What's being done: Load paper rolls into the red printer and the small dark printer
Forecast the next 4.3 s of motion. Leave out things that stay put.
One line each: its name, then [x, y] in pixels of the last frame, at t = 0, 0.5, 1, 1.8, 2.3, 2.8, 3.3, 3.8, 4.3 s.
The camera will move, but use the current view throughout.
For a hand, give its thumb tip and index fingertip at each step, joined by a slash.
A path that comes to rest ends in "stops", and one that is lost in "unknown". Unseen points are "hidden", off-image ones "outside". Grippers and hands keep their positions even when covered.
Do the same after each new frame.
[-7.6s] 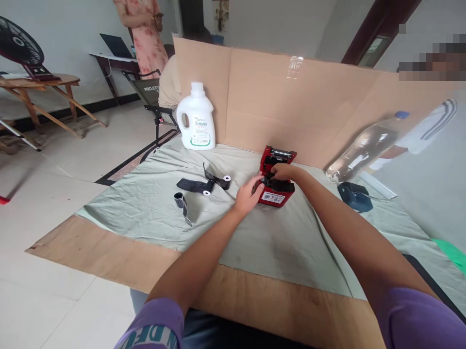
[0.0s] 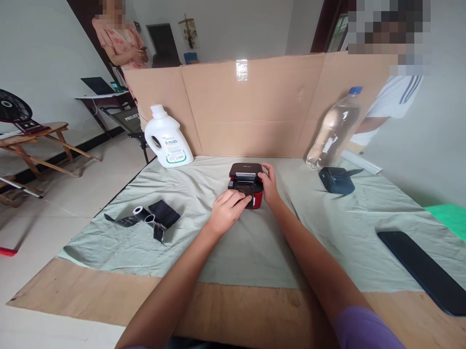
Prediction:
red printer with black lid: [246, 185] [247, 186] [247, 186] [246, 186] [247, 184] [247, 185] [236, 184] [171, 170] [175, 171]
left hand: [244, 202]/[252, 198] [244, 201]/[251, 197] [237, 195]/[230, 170] [242, 196]/[234, 179] [242, 195]/[233, 177] [240, 195]/[233, 180] [225, 186]/[229, 177] [158, 169]/[160, 171] [162, 170]/[165, 171]
right hand: [260, 173]/[261, 166] [259, 178]/[261, 164] [259, 180]/[260, 165] [260, 180]/[260, 165] [260, 175]/[259, 166] [259, 178]/[258, 165] [239, 199]/[247, 173] unknown

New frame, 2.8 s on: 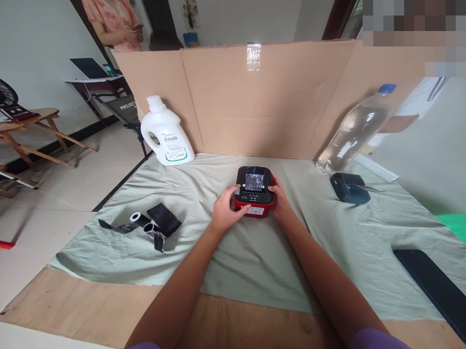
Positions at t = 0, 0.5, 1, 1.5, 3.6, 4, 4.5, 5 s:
red printer with black lid: [254, 192] [245, 190] [174, 172] stops
small dark printer: [349, 188] [349, 188] [349, 188] [349, 188] [285, 192] [262, 196] [261, 202] [261, 205]
left hand: [247, 205]/[240, 187] [231, 195]/[235, 183] [157, 172]/[159, 174] [161, 173]/[164, 173] [262, 265]/[269, 242] [261, 266]/[268, 243] [261, 266]/[268, 244] [241, 204]/[244, 202]
right hand: [268, 186]/[267, 171] [247, 209]/[256, 181] unknown

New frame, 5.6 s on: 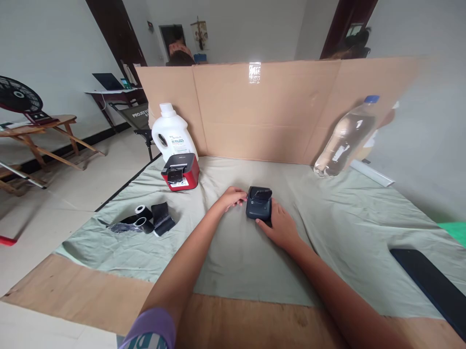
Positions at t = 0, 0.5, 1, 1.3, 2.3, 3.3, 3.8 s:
left hand: [247, 197]/[246, 199] [247, 198]/[246, 200] [251, 197]/[245, 200] [253, 197]/[246, 200] [244, 200]/[249, 195] [243, 203]/[252, 192] [253, 185]/[255, 184]
right hand: [259, 218]/[270, 198] [259, 218]/[270, 198] [260, 218]/[271, 199] [260, 218]/[271, 199] [260, 217]/[270, 199] [249, 213]/[269, 198] [249, 213]/[266, 199]

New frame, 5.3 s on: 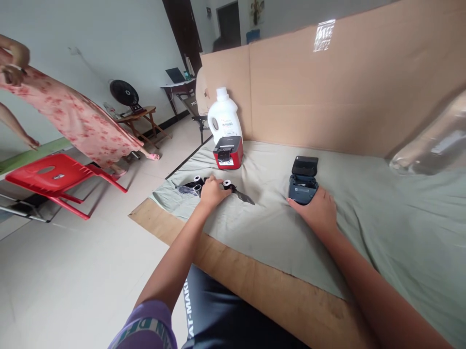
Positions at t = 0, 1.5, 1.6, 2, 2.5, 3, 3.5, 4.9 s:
small dark printer: [303, 182] [307, 182] [307, 181] [313, 186] [313, 186] [313, 186] [313, 186] [308, 186]
black paper roll with white end: [207, 181] [226, 155] [230, 156] [246, 164] [306, 172] [313, 173] [304, 179] [304, 190]
left hand: [230, 190]/[225, 185] [220, 150]/[217, 144] [223, 152]/[221, 148] [241, 161]/[240, 157] [302, 169]/[297, 162] [312, 205]/[297, 184] [309, 205]/[296, 187] [309, 206]/[310, 206]
right hand: [290, 199]/[312, 189] [291, 199]/[312, 189] [291, 199]/[312, 190] [299, 189]/[324, 175] [307, 174]/[301, 177] [317, 172]/[310, 169] [306, 177]/[300, 173] [314, 171]/[318, 159]

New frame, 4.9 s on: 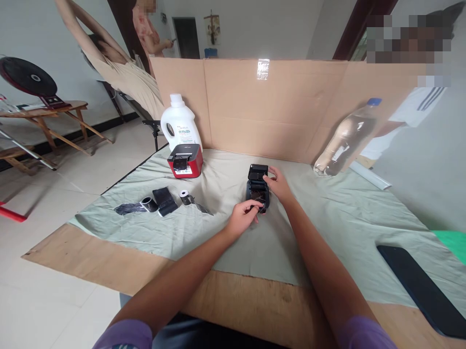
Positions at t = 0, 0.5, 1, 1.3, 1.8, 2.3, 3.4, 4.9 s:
red printer with black lid: [186, 161] [186, 161] [186, 161] [186, 161] [186, 161] [186, 161] [186, 161] [191, 153]
small dark printer: [257, 189] [261, 187] [261, 192] [260, 193] [259, 194] [257, 195] [335, 188] [344, 189]
black paper roll with white end: [257, 193] [262, 191] [263, 202] [261, 204] [259, 204] [258, 204] hidden hidden
left hand: [261, 206]/[263, 207] [261, 191]/[263, 192] [266, 219]/[268, 223] [266, 219]/[266, 224] [264, 219]/[264, 222] [264, 221]/[263, 227] [262, 231]/[272, 222] [185, 156]/[189, 150]
right hand: [264, 176]/[267, 166] [266, 175]/[268, 166] [266, 178]/[262, 175] [265, 181]/[262, 178] [262, 189]/[259, 180] [261, 188]/[259, 179] [327, 186]/[345, 176] unknown

